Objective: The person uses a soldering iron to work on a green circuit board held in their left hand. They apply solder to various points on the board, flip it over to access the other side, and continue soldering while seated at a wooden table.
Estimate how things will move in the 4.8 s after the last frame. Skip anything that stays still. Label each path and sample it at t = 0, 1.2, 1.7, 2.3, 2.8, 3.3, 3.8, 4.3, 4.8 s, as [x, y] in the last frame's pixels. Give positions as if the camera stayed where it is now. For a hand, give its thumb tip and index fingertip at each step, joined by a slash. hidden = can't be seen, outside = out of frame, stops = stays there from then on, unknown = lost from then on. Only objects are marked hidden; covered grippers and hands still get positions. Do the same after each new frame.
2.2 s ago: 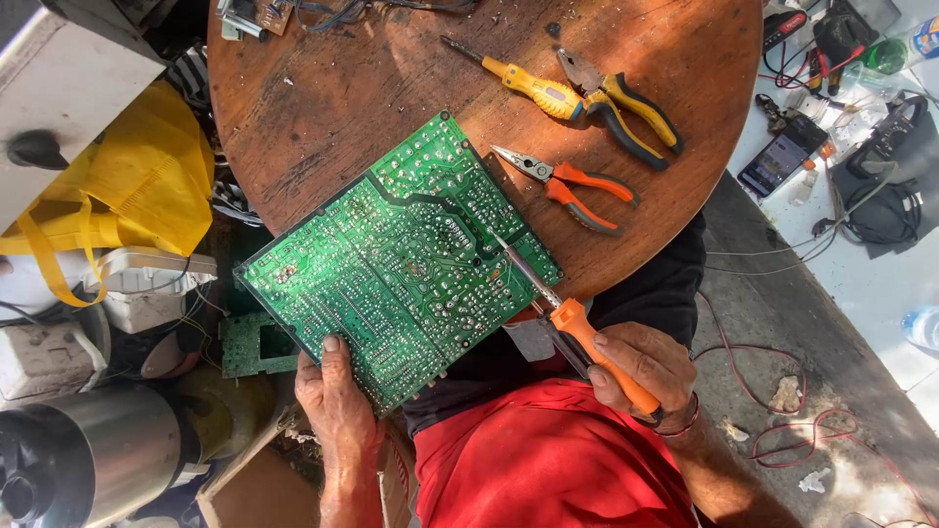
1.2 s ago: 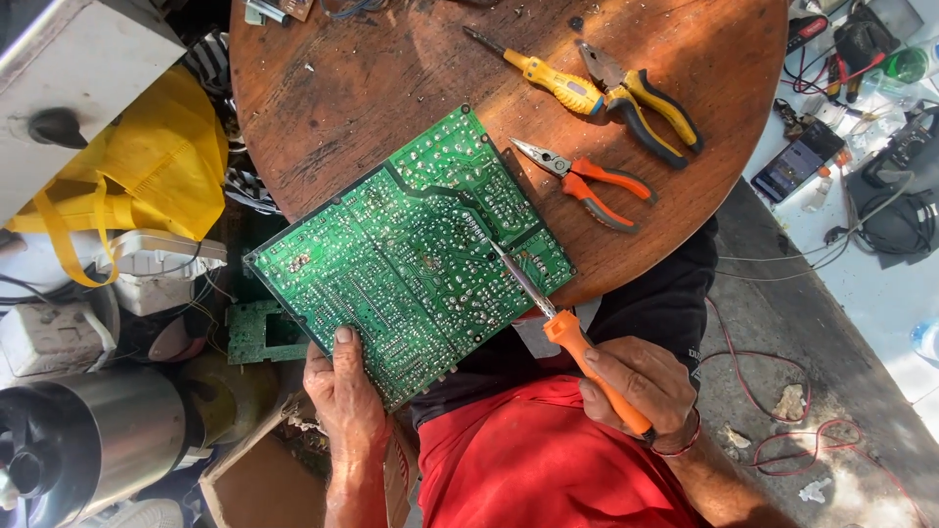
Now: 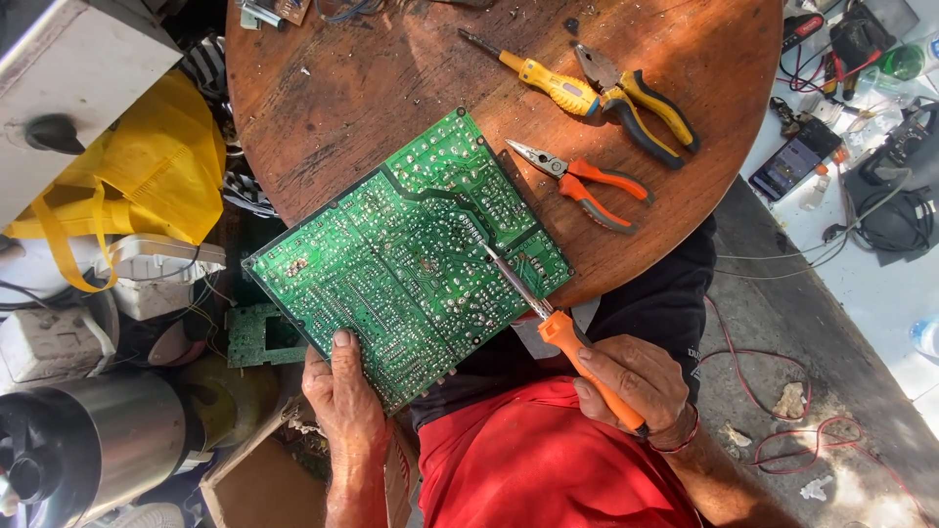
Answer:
green circuit board: [406, 260] [410, 262] [411, 264] [419, 267] [427, 268] [398, 255] [387, 245] [366, 248] [346, 247]
orange soldering iron: [565, 337] [554, 341] [625, 328] [598, 332] [623, 325] [601, 221] [528, 215] [462, 250] [590, 206]
black-handled screwdriver: hidden [577, 329] [577, 343] [566, 330] [568, 310] [524, 206] [499, 219] [465, 237] [464, 269]
left hand: [338, 337]/[353, 381] [342, 344]/[337, 315] [328, 328]/[300, 344] [331, 338]/[328, 331] [322, 311]/[339, 303] [215, 380]/[302, 316] [401, 313]/[313, 279] [364, 256]/[350, 241] [357, 268]/[343, 249]
right hand: [582, 377]/[585, 354] [562, 385]/[569, 361] [612, 404]/[620, 376] [584, 364]/[587, 373] [589, 360]/[611, 381] [527, 282]/[589, 277] [441, 231]/[495, 223] [435, 356]/[456, 283] [578, 292]/[601, 232]

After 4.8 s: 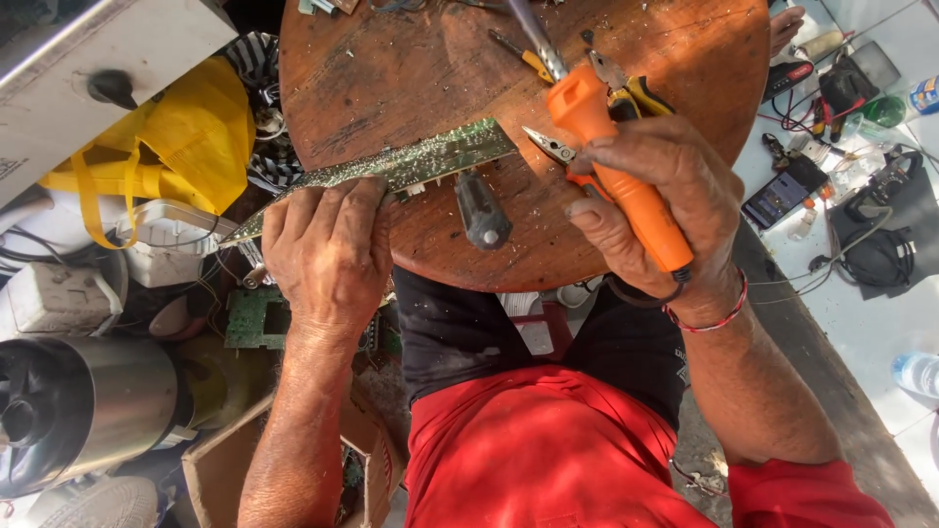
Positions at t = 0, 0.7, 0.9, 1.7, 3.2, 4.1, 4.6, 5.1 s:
green circuit board: [381, 176] [427, 199] [424, 197] [420, 207] [408, 212] stops
orange soldering iron: [594, 129] [577, 293] [573, 300] [592, 347] [570, 303] stops
black-handled screwdriver: [480, 208] [538, 314] [530, 310] [496, 349] [474, 355] stops
left hand: [388, 194]/[378, 180] [442, 243]/[442, 243] [455, 288]/[436, 272] [490, 303]/[458, 307] [477, 314]/[459, 305] [475, 309]/[459, 299] [477, 312]/[461, 304] [477, 309]/[464, 297]
right hand: [579, 204]/[601, 153] [558, 379]/[589, 330] [548, 367]/[582, 335] [581, 413]/[600, 375] [577, 338]/[586, 309] stops

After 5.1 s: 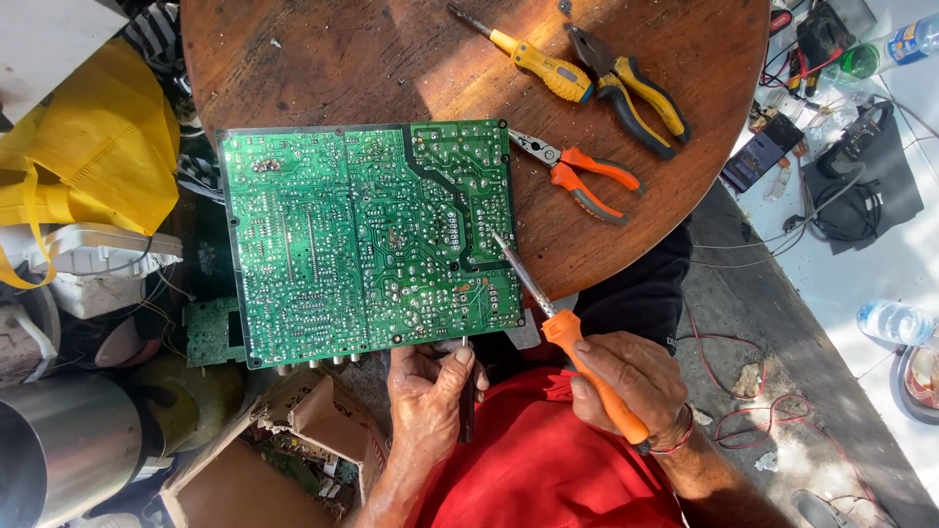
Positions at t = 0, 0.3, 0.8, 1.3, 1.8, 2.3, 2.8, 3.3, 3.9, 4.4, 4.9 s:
green circuit board: [373, 242] [369, 245] [367, 245] [370, 240] [372, 231] [377, 221] stops
orange soldering iron: [569, 337] [561, 336] [558, 335] [566, 327] [580, 315] [595, 305] [585, 313] [584, 318] [561, 317] [579, 313] [561, 316]
black-handled screwdriver: [467, 399] [469, 399] [475, 399] [464, 399] [447, 397] [430, 396] stops
left hand: [466, 349]/[449, 332] [469, 351]/[449, 332] [472, 350]/[454, 343] [464, 348]/[445, 328] [450, 349]/[435, 346] [439, 348]/[423, 347] [439, 347]/[425, 345] [442, 348]/[423, 345] [441, 346]/[427, 347] [438, 348]/[419, 346] [442, 347]/[427, 347]
right hand: [576, 377]/[582, 349] [567, 374]/[574, 345] [562, 369]/[564, 345] [574, 365]/[578, 335] [606, 346]/[597, 317] [623, 334]/[604, 306] [607, 344]/[599, 316] [611, 352]/[602, 322] [583, 349]/[577, 322] [606, 346]/[595, 316] [584, 348]/[577, 318]

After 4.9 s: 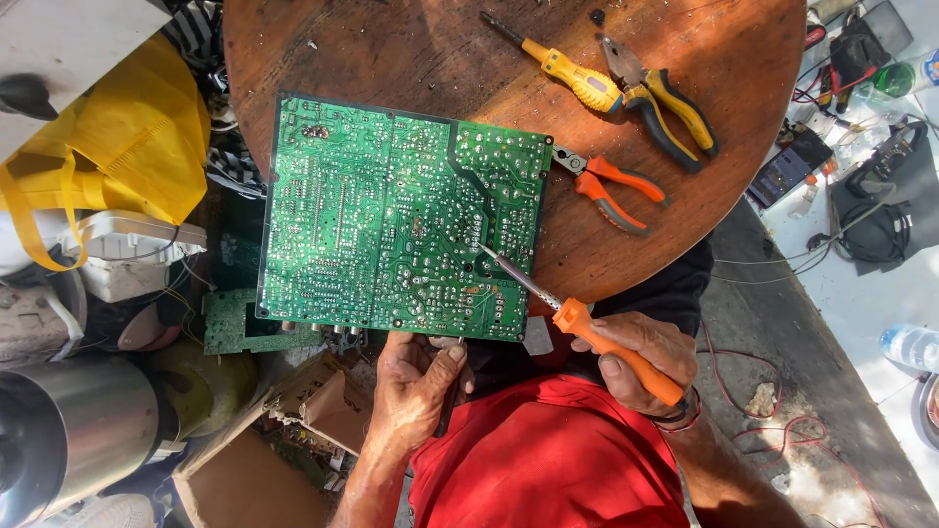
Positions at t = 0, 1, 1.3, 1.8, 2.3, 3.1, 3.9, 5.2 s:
orange soldering iron: [581, 324] [588, 319] [583, 327] [577, 330] [577, 324] [585, 330] [590, 338] [571, 348]
left hand: [460, 348]/[445, 347] [459, 347]/[445, 348] [460, 347]/[444, 346] [461, 349]/[445, 341] [462, 348]/[444, 347] [468, 349]/[455, 335] stops
right hand: [603, 357]/[597, 326] [621, 347]/[605, 319] [611, 359]/[601, 329] [597, 365]/[596, 335] [599, 358]/[594, 328] [606, 364]/[603, 331] [608, 374]/[605, 344] [582, 386]/[584, 357]

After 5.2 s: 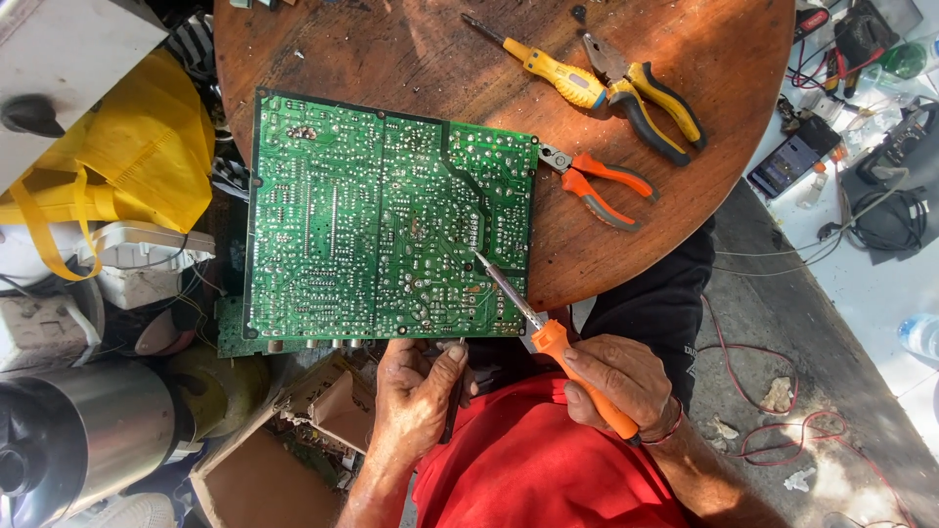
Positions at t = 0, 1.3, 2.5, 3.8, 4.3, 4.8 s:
orange soldering iron: [558, 346] [562, 346] [567, 340] [569, 322] [554, 330] [561, 319]
right hand: [569, 384]/[570, 354] [576, 386]/[579, 354] [580, 380]/[583, 348] [589, 360]/[586, 328] [565, 365]/[569, 337] [576, 354]/[576, 326]

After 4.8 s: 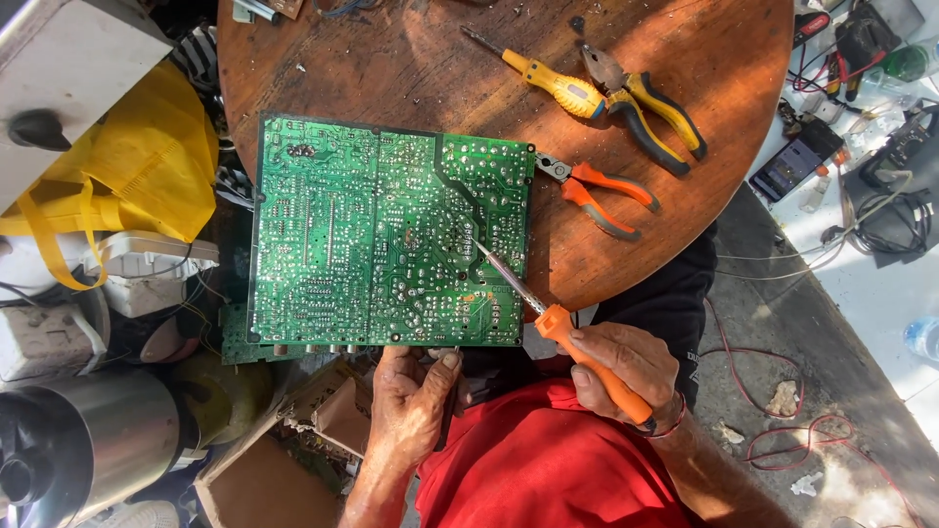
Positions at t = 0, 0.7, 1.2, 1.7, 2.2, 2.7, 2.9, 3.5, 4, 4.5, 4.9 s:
green circuit board: [389, 235] [396, 245] [388, 235] [385, 226] [388, 230] [377, 226] [386, 221] [460, 271] [474, 253] [479, 245] [377, 279]
orange soldering iron: [562, 329] [651, 222] [712, 68] stops
black-handled screwdriver: [448, 408] [449, 400] [474, 368] [484, 354] [499, 344] [507, 351] [516, 328] [623, 333] [644, 318] [590, 233] [516, 140]
left hand: [453, 354]/[443, 351] [443, 344]/[426, 353] [458, 320]/[436, 312] [447, 316]/[428, 332] [448, 315]/[447, 329] [456, 311]/[414, 260] [430, 288]/[435, 248] [418, 293]/[459, 275] [435, 276]/[426, 282] [389, 262]/[434, 214] [531, 208]/[488, 218]
right hand: [577, 364]/[577, 335] [619, 259]/[637, 245] [693, 102]/[698, 66] [797, 107]/[758, 68] [506, 377]/[483, 358] [518, 326]/[514, 381] [525, 324]/[517, 349] [519, 352]/[513, 307] [549, 344]/[553, 287] [495, 238]/[512, 210] [610, 212]/[631, 151]

